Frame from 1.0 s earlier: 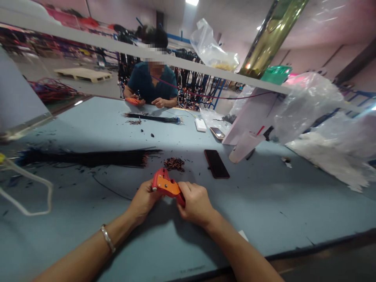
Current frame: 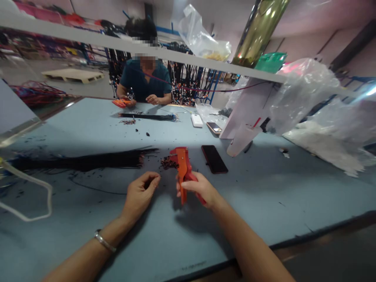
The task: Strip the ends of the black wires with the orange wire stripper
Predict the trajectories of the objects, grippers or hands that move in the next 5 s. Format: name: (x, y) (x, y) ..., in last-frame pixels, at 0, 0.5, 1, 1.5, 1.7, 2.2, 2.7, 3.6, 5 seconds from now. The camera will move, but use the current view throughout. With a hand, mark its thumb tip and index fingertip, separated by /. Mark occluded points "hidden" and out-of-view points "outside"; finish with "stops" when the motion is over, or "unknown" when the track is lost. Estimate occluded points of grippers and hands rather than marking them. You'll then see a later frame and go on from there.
orange and red wire stripper: (183, 171) (203, 166) (195, 178) (194, 174) (192, 173) (180, 175) (203, 170) (187, 166) (174, 179)
single black wire: (112, 193) (113, 192) (113, 192) (113, 192) (110, 192) (106, 194) (108, 194) (108, 192) (104, 194)
left hand: (161, 179)/(160, 182) (160, 180)/(160, 184) (159, 180)/(160, 184) (159, 179)/(160, 183) (157, 177)/(157, 181) (153, 175)/(154, 178) (154, 175)/(155, 178) (154, 175)/(154, 178) (147, 172)/(149, 175)
right hand: (181, 184)/(178, 181) (207, 171)/(196, 167) (192, 178)/(188, 180) (195, 178)/(188, 180) (193, 189)/(192, 187) (184, 189)/(190, 181) (209, 180)/(213, 174) (197, 176)/(199, 170) (186, 192)/(183, 178)

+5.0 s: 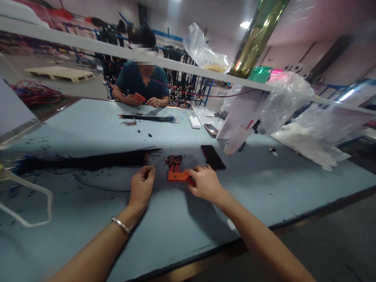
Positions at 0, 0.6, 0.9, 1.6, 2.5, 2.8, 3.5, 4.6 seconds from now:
orange and red wire stripper: (179, 175) (172, 168) (172, 167) (199, 163) (186, 185) stops
single black wire: (116, 190) (114, 192) (112, 192) (119, 188) (125, 188) stops
left hand: (155, 170)/(156, 173) (151, 168)/(152, 171) (148, 167)/(149, 168) (159, 170)/(160, 170) (163, 174)/(166, 174) (164, 175)/(167, 179) (165, 176)/(169, 178) (167, 179)/(171, 181)
right hand: (191, 187)/(187, 174) (184, 170)/(175, 163) (184, 168)/(175, 162) (202, 171)/(193, 166) (194, 201)/(179, 189) (192, 203)/(178, 190) (192, 205)/(179, 191) (190, 202)/(183, 198)

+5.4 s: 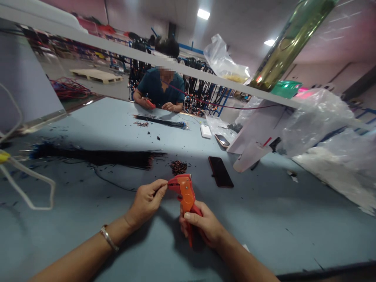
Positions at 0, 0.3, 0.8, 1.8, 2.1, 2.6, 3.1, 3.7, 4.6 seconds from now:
orange and red wire stripper: (187, 200) (187, 200) (186, 199) (190, 193) (196, 190) (203, 184) (199, 189) (197, 204) (202, 201)
left hand: (166, 186)/(170, 189) (166, 186)/(171, 189) (166, 186)/(170, 188) (161, 182)/(166, 181) (165, 182)/(166, 184) (164, 183)/(166, 185) (164, 182)/(166, 185) (164, 183)/(165, 184) (165, 188)/(169, 190)
right hand: (184, 216)/(183, 214) (183, 216)/(184, 216) (182, 214)/(184, 218) (190, 209)/(182, 200) (193, 210)/(187, 197) (194, 199)/(193, 187) (192, 207)/(186, 194) (186, 209)/(180, 199) (186, 208)/(183, 199)

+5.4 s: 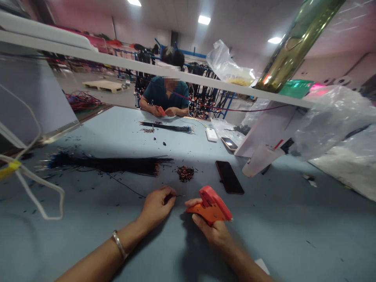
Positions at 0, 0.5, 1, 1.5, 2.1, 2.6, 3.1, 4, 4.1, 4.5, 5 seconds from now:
orange and red wire stripper: (210, 209) (210, 209) (210, 210) (207, 200) (175, 198) (172, 195) (173, 197) (202, 191) (204, 189) (214, 192) (210, 195)
single black wire: (137, 193) (138, 193) (137, 195) (137, 197) (141, 200) (139, 201) stops
left hand: (173, 198)/(177, 199) (173, 197)/(177, 200) (173, 194)/(177, 196) (176, 196)/(178, 195) (184, 205)/(181, 192) (181, 201)/(178, 189) (181, 204)/(179, 191) (174, 192)/(180, 189) (174, 188)/(179, 191) (179, 196)/(186, 195) (176, 192)/(179, 193)
right hand: (195, 215)/(191, 206) (195, 215)/(190, 206) (195, 215)/(191, 206) (198, 209)/(195, 202) (207, 200)/(203, 179) (229, 192)/(224, 169) (196, 223)/(192, 189) (194, 207)/(195, 194) (196, 207)/(197, 194) (200, 206)/(200, 198) (198, 210)/(197, 200)

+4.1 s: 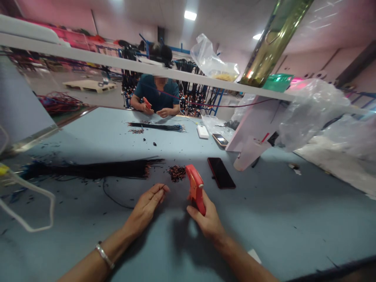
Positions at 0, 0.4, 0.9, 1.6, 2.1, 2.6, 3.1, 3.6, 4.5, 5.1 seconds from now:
orange and red wire stripper: (196, 189) (205, 190) (201, 195) (205, 192) (185, 206) (175, 224) stops
single black wire: (125, 206) (127, 207) (125, 208) (129, 201) (114, 209) (120, 207) (128, 201) (138, 197) (140, 195) (142, 194)
left hand: (165, 191)/(170, 193) (171, 198)/(178, 196) (167, 195)/(171, 194) (170, 203)/(176, 204) (159, 189)/(161, 188) (163, 192)/(167, 192) (167, 200)/(173, 198) (172, 207)/(178, 204) (170, 204)/(175, 205) (171, 205)/(177, 207)
right hand: (188, 208)/(189, 194) (192, 206)/(192, 197) (190, 211)/(189, 201) (195, 209)/(193, 196) (189, 218)/(189, 198) (180, 236)/(182, 212) (186, 208)/(185, 199) (185, 205)/(184, 210) (190, 203)/(187, 203) (185, 203)/(182, 208)

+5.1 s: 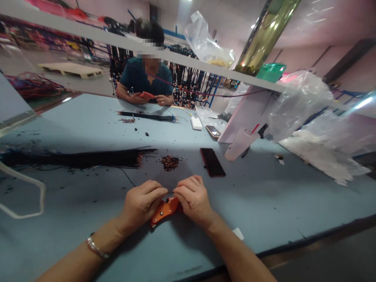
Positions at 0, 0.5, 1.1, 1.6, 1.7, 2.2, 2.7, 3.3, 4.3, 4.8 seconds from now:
orange and red wire stripper: (167, 209) (167, 209) (168, 210) (211, 163) (213, 164) (215, 169) (195, 175) (184, 184) (167, 196) (176, 188)
single black wire: (132, 183) (123, 179) (111, 179) (107, 179) stops
left hand: (162, 192)/(168, 194) (157, 185)/(161, 187) (152, 179)/(154, 181) (150, 178)/(152, 180) (150, 178)/(153, 180) (150, 179)/(153, 181) (150, 178)/(153, 180) (150, 178)/(151, 181) (155, 181)/(156, 182) (154, 184)/(154, 189)
right hand: (176, 190)/(173, 194) (187, 184)/(185, 189) (182, 216)/(176, 195) (213, 181)/(205, 169) (209, 185)/(204, 169) (199, 194)/(200, 169) (192, 209)/(184, 177) (185, 211)/(177, 192) (184, 211)/(173, 188) (179, 216)/(170, 199)

